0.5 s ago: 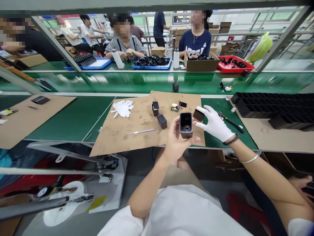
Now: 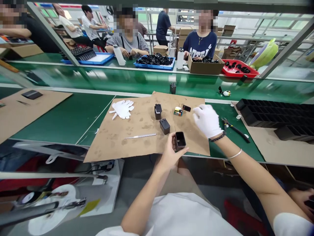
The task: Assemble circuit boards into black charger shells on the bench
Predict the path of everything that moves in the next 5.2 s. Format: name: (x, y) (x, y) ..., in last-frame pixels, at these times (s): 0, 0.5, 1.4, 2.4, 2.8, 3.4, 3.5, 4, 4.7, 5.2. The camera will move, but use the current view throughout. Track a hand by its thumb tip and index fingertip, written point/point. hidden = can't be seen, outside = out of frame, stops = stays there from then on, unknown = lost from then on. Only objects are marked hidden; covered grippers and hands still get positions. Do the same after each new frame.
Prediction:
black charger shell: (180, 141) (177, 142) (193, 166) (192, 169) (202, 169) (196, 155) (194, 152) (190, 139) (199, 149) (198, 137)
circuit board with plug cover: (179, 111) (182, 106) (212, 163) (206, 165) (203, 161) (199, 156) (198, 153) (196, 138) (196, 149) hidden
left hand: (189, 148)/(179, 136) (187, 150)/(179, 137) (200, 167)/(197, 144) (198, 166)/(202, 147) (207, 168)/(203, 148) (198, 158)/(200, 143) (195, 157)/(198, 142) (194, 147)/(193, 131) (205, 171)/(206, 149) (203, 147)/(197, 134)
right hand: (194, 113)/(192, 112) (173, 101)/(174, 103) (207, 185)/(218, 169) (203, 181)/(202, 170) unknown

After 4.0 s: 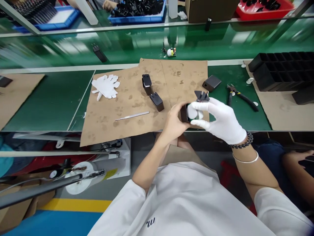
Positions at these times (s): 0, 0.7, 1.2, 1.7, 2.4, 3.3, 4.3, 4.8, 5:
black charger shell: (186, 113) (194, 124) (197, 110) (195, 108) (205, 98) (199, 94) (209, 36) (191, 36) (191, 36)
circuit board with plug cover: (193, 112) (193, 124) hidden hidden hidden hidden hidden hidden hidden
circuit board with plug cover: (171, 52) (171, 52) (171, 52) (171, 52) (171, 52) (124, 37) (182, 93) (182, 93) (188, 94)
left hand: (192, 122)/(191, 104) (203, 148)/(205, 124) (203, 121)/(196, 107) (200, 117)/(196, 105) (159, 88)/(162, 84) (134, 35)/(130, 36) (185, 120)/(188, 115) (183, 122)/(188, 114) (183, 122)/(188, 116)
right hand: (191, 120)/(188, 107) (204, 114)/(194, 100) (198, 109)/(195, 99) (197, 109)/(200, 108) (204, 110)/(212, 105) (202, 107)/(208, 105) (207, 49)/(213, 40) (185, 62)/(189, 61) (171, 86)/(178, 89)

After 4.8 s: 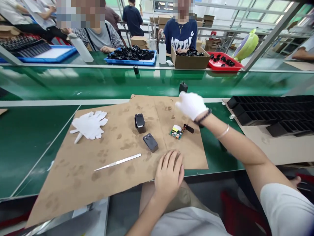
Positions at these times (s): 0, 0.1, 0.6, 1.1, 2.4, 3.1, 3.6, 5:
black charger shell: (202, 119) (202, 119) (202, 119) (204, 116) (198, 220) (198, 228) (198, 230) (195, 194)
circuit board with plug cover: (176, 132) (182, 134) (209, 142) (227, 182) (229, 230) (218, 226) hidden (195, 191)
left hand: (180, 164)/(184, 154) (180, 164)/(184, 156) (184, 138)/(186, 133) (208, 126)/(205, 115) outside/(209, 203) outside/(211, 208) outside/(206, 205) (206, 226)/(189, 174)
right hand: (177, 103)/(180, 101) (165, 126)/(171, 127) (215, 136)/(207, 139) (252, 198)/(238, 180) outside outside unknown

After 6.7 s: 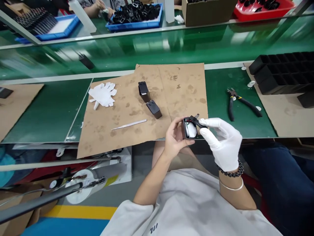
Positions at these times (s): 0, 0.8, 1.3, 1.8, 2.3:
black charger shell: (189, 128) (192, 145) (183, 144) (175, 135) (168, 127)
circuit board with plug cover: (191, 130) (194, 147) (194, 143) (211, 129) (196, 107)
left hand: (198, 143)/(186, 118) (199, 158)/(189, 131) (194, 163)/(190, 134) (175, 147)/(176, 126) (171, 135)/(167, 118)
right hand: (198, 128)/(199, 122) (210, 139)/(207, 132) (194, 148)/(195, 131) (235, 117)/(225, 119) (195, 100)/(193, 96)

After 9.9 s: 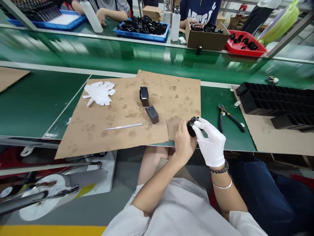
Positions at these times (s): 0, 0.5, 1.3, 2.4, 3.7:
black charger shell: (193, 126) (194, 127) (193, 127) (196, 125) (189, 60)
left hand: (195, 130)/(191, 122) (193, 132)/(192, 122) (182, 139)/(181, 132) (185, 135)/(188, 122) (189, 137)/(191, 131)
right hand: (195, 125)/(192, 123) (192, 131)/(191, 129) (192, 130)/(190, 124) (195, 125)/(198, 122) (188, 64)/(190, 58)

